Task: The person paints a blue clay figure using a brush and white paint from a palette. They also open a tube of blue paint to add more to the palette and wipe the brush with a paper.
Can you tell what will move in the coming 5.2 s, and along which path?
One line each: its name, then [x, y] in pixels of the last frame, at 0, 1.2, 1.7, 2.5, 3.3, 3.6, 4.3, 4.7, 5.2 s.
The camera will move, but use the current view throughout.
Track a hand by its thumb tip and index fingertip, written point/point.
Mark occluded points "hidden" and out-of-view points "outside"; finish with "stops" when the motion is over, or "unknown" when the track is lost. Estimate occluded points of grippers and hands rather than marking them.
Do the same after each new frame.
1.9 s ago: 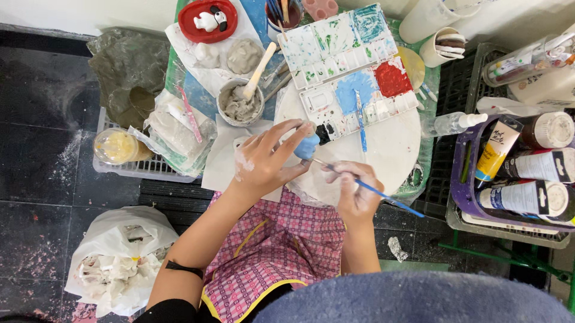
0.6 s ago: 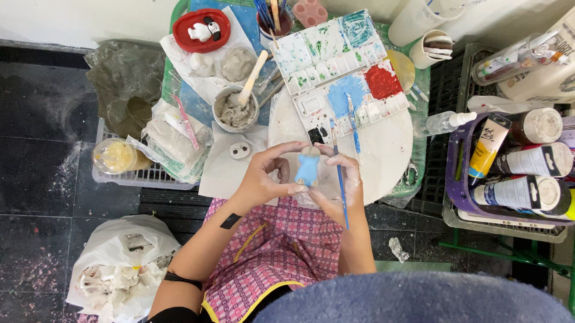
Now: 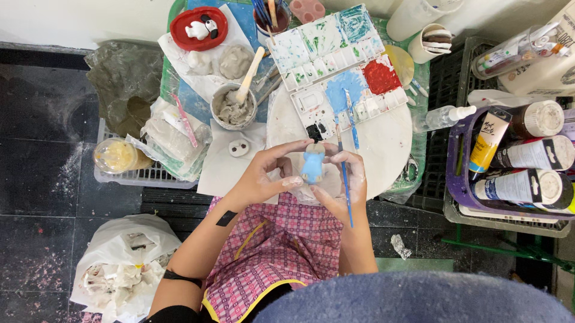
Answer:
blue clay figure: [313, 165] [311, 176] [313, 143] [533, 26] [537, 4] [486, 25] [261, 137] [234, 165] [304, 185]
thin dark blue paintbrush: [345, 178] [348, 184] [380, 165] outside outside outside [409, 212] [358, 205] [359, 206]
white paper tissue sheet: hidden hidden hidden hidden hidden outside [373, 179] [304, 180] [315, 197]
left hand: [298, 185]/[307, 143] [295, 199]/[315, 151] [302, 153]/[314, 124] [541, 8]/[529, 18] outside/[527, 0] [488, 15]/[484, 23] [251, 148]/[259, 117] [227, 181]/[226, 144] [291, 195]/[308, 168]
right hand: [312, 186]/[335, 157] [316, 195]/[335, 172] [346, 168]/[364, 141] outside unknown

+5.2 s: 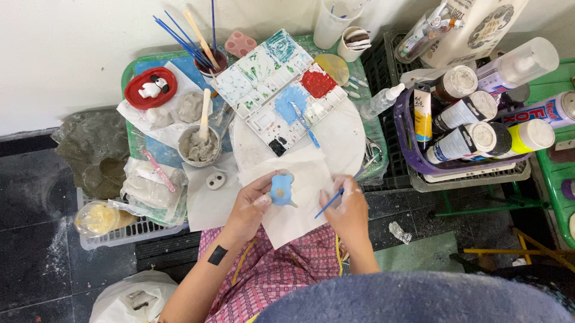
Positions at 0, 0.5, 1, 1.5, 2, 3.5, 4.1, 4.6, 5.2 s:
blue clay figure: [282, 189] [272, 179] [272, 176] [290, 171] [293, 172] [291, 172] stops
thin dark blue paintbrush: [337, 196] [353, 159] [316, 194] [325, 193] [324, 191] [348, 188] [352, 187] [349, 182] [347, 183]
white paper tissue sheet: [292, 196] [278, 188] stops
white folding paint palette: [279, 92] [307, 95] stops
left hand: [270, 199]/[282, 173] [263, 190]/[268, 162] [263, 188]/[266, 160] [293, 191]/[282, 155] [292, 184]/[292, 160] [285, 203]/[265, 168] [286, 204]/[267, 170] [294, 202]/[289, 170] [294, 203]/[287, 170]
right hand: [322, 191]/[336, 185] [332, 156]/[344, 157] [297, 200]/[306, 189] [307, 194]/[313, 188] [305, 195]/[310, 182] [344, 184]/[340, 181] [348, 184]/[343, 182] [344, 179]/[338, 178] [340, 179]/[334, 178]

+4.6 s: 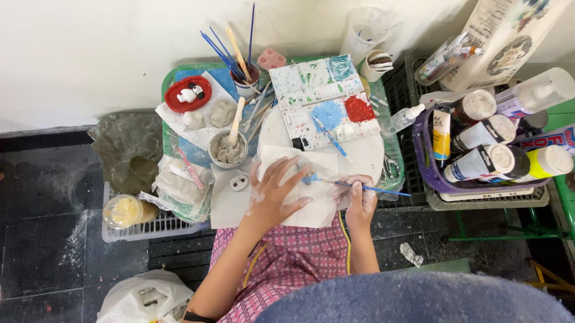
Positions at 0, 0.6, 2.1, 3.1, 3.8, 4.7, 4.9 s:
thin dark blue paintbrush: [362, 187] [360, 187] [366, 186] [376, 192] [376, 188] [356, 193] [355, 197]
left hand: [309, 201]/[306, 169] [309, 202]/[304, 169] [307, 202]/[303, 167] [308, 204]/[305, 167] [262, 184]/[271, 178] [270, 186]/[261, 190] [262, 185]/[269, 173]
right hand: [358, 183]/[351, 182] [353, 184]/[348, 183] [360, 180]/[353, 180] [373, 187]/[366, 186] [367, 182]/[359, 172] [346, 186]/[338, 177] [346, 188]/[342, 175]

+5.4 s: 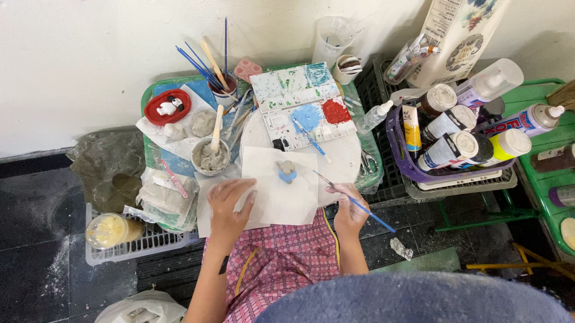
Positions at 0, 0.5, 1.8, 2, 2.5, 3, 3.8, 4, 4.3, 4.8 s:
thin dark blue paintbrush: [353, 200] [294, 188] [319, 198] [318, 197] [303, 202] [300, 201] [354, 194] [347, 196] [347, 196] [316, 195]
white paper tissue sheet: [279, 186] [279, 186] [279, 186] [274, 185] [264, 176] [265, 175] [277, 187] stops
white folding paint palette: [303, 107] [303, 107] [303, 107] [304, 108] [311, 109] [313, 109] [298, 107] [288, 107] stops
left hand: [252, 194]/[251, 185] [277, 227]/[275, 214] [273, 212]/[271, 197] [269, 211]/[267, 196] [278, 213]/[279, 203] [274, 214]/[273, 208] [266, 210]/[267, 199] [268, 209]/[268, 201] [273, 209]/[273, 198] [304, 216]/[302, 207]
right hand: [340, 193]/[336, 185] [293, 197]/[289, 181] [327, 195]/[332, 189] [323, 196]/[329, 187] [304, 203]/[307, 196] [308, 202]/[309, 194] [349, 182]/[346, 174] [342, 185]/[340, 177] [342, 187]/[342, 174] [321, 198]/[325, 180]

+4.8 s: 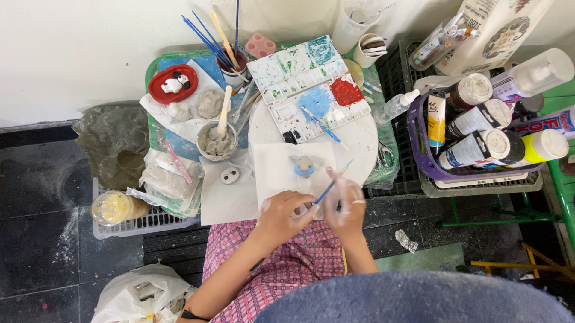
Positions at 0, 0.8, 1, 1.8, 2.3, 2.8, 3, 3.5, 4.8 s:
thin dark blue paintbrush: [329, 188] [298, 192] [270, 155] [270, 150] [272, 156] [268, 159] [267, 160] [266, 160] [260, 156]
light blue paint-covered brush: [323, 127] [329, 122] [341, 117] [328, 118] [341, 122] [339, 117] [334, 116] [342, 113] [346, 126]
left hand: [315, 210]/[314, 200] [285, 212]/[287, 203] [263, 182]/[260, 175] [262, 172]/[260, 166] [264, 176]/[261, 168] [258, 175]/[259, 169] [258, 175]/[259, 170] [255, 176]/[258, 171] [249, 173]/[253, 167]
right hand: [334, 190]/[339, 172] [349, 132]/[347, 125] [361, 127]/[356, 122] [342, 142]/[337, 131] [350, 144]/[347, 135] [358, 137]/[352, 135] [355, 128]/[349, 130] [363, 123]/[355, 128] [379, 126]/[368, 134]

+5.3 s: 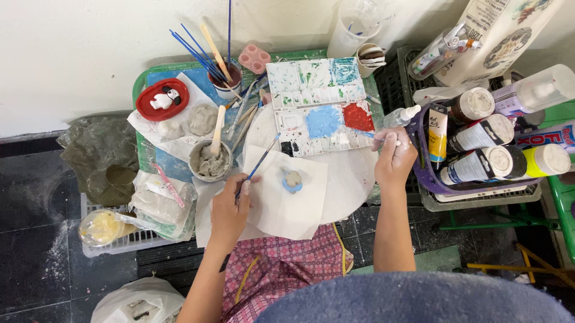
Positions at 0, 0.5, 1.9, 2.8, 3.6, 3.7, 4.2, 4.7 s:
light blue paint-covered brush: [367, 134] [362, 134] [358, 133] [358, 138] [354, 146] [362, 139] [356, 142] [345, 137]
right hand: [391, 131]/[379, 136] [376, 143]/[369, 142] [377, 144]/[367, 142] [379, 144]/[370, 144] [378, 153]/[369, 152] [381, 150]/[372, 150] [378, 145]/[372, 149] [367, 128]/[359, 137]

